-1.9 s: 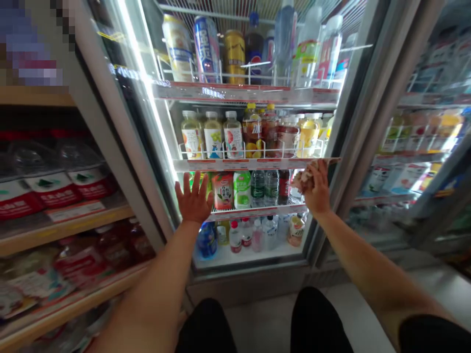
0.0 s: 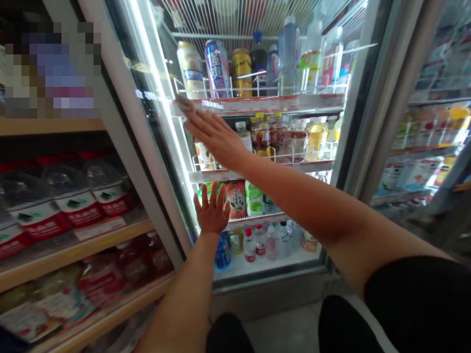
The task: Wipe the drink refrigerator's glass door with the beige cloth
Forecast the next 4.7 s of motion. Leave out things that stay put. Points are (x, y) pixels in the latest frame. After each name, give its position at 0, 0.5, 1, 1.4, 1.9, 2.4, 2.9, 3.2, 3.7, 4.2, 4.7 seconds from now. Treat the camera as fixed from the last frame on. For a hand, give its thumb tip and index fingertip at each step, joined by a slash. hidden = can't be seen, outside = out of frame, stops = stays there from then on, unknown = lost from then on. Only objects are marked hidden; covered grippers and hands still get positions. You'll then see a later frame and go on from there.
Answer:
beige cloth: (187, 108) (245, 102) (291, 135) (324, 142) (330, 151) (281, 153) (205, 147) (185, 158) (184, 156) (235, 157) (269, 150)
right hand: (208, 143)/(184, 127) (256, 136)/(238, 118) (294, 147)/(283, 136) (325, 157)/(318, 141) (330, 160)/(330, 141) (286, 161)/(276, 147) (230, 161)/(208, 152) (209, 165)/(187, 159) (206, 162)/(189, 159) (250, 169)/(236, 165) (281, 166)/(268, 158)

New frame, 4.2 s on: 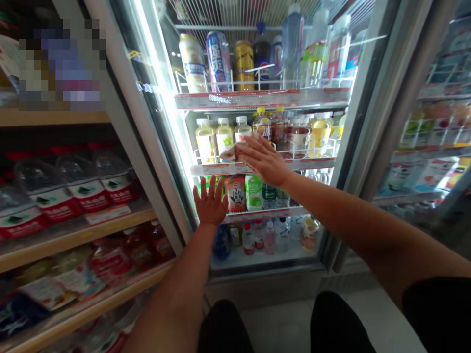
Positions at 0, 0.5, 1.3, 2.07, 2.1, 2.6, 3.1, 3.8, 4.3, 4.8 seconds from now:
beige cloth: (233, 152) (267, 145) (308, 174) (264, 215) (263, 213) (240, 196) (241, 178) (230, 181) (227, 146) (257, 126)
right hand: (247, 164)/(233, 160) (278, 162)/(266, 153) (317, 187)/(309, 178) (280, 216)/(267, 214) (279, 215)/(265, 213) (255, 204)/(242, 198) (258, 189)/(244, 180) (252, 184)/(233, 177) (247, 158)/(231, 144) (270, 148)/(259, 131)

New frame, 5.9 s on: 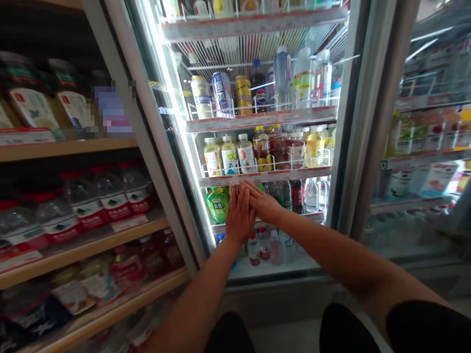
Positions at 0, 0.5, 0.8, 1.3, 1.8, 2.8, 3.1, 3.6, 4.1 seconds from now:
beige cloth: (237, 186) (245, 195) (223, 167) (237, 184) (232, 195) (252, 209) (245, 186) (239, 189) (226, 200)
left hand: (252, 209)/(248, 192) (246, 200)/(252, 193) (228, 181)/(236, 167) (246, 198)/(246, 183) (245, 202)/(252, 189) (264, 217)/(274, 211) (256, 194)/(261, 184) (253, 195)/(259, 185) (238, 205)/(245, 197)
right hand: (248, 203)/(235, 188) (288, 183)/(287, 168) stops

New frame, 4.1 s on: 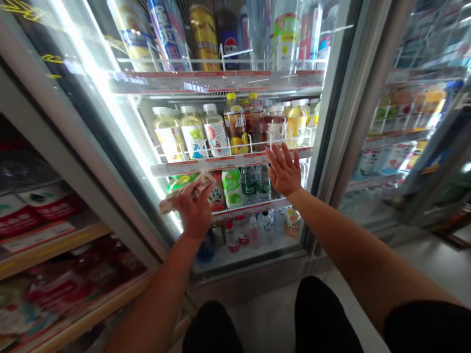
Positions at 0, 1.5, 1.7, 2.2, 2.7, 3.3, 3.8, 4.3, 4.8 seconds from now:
beige cloth: (188, 193) (150, 190) (158, 184) (176, 172) (208, 145) (196, 99) (193, 95) (180, 119) (181, 161)
left hand: (207, 198)/(215, 188) (164, 195)/(168, 180) (171, 187)/(176, 175) (194, 175)/(206, 166) (225, 157)/(238, 151) (227, 112)/(236, 95) (223, 104)/(229, 90) (202, 122)/(212, 110) (197, 165)/(207, 161)
right hand: (269, 167)/(267, 149) (269, 168)/(265, 149) (269, 168)/(266, 149) (269, 168)/(265, 150) (269, 168)/(266, 150) (269, 168)/(264, 151) (274, 140)/(274, 116) (273, 145)/(273, 121) (273, 145)/(274, 121)

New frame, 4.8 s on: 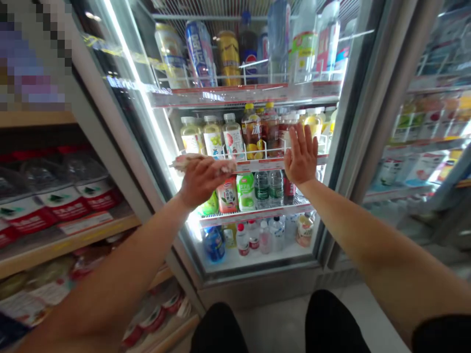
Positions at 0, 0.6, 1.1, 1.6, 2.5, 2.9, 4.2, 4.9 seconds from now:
beige cloth: (204, 164) (156, 173) (161, 191) (181, 203) (223, 219) (235, 179) (201, 112) (203, 101)
left hand: (218, 168)/(226, 165) (177, 179)/(182, 167) (188, 205)/(189, 189) (201, 216)/(208, 202) (223, 209)/(225, 210) (238, 180)/(238, 175) (193, 162)/(183, 140) (193, 162)/(182, 140)
right hand: (288, 152)/(290, 129) (288, 152)/(291, 129) (288, 152)/(290, 129) (288, 152)/(289, 129) (288, 153)/(288, 130) (249, 185)/(237, 165) (208, 108)/(187, 94) (210, 141)/(183, 135)

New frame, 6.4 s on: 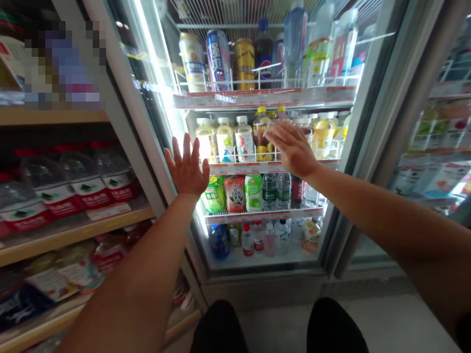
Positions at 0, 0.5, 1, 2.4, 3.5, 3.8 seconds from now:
beige cloth: (274, 131) (292, 144) (312, 153) (219, 107) (243, 169) (260, 131)
right hand: (279, 142)/(264, 133) (298, 152)/(282, 143) (315, 160)/(301, 149) (232, 120)/(205, 98) (257, 173)/(235, 168) (271, 148)/(254, 128)

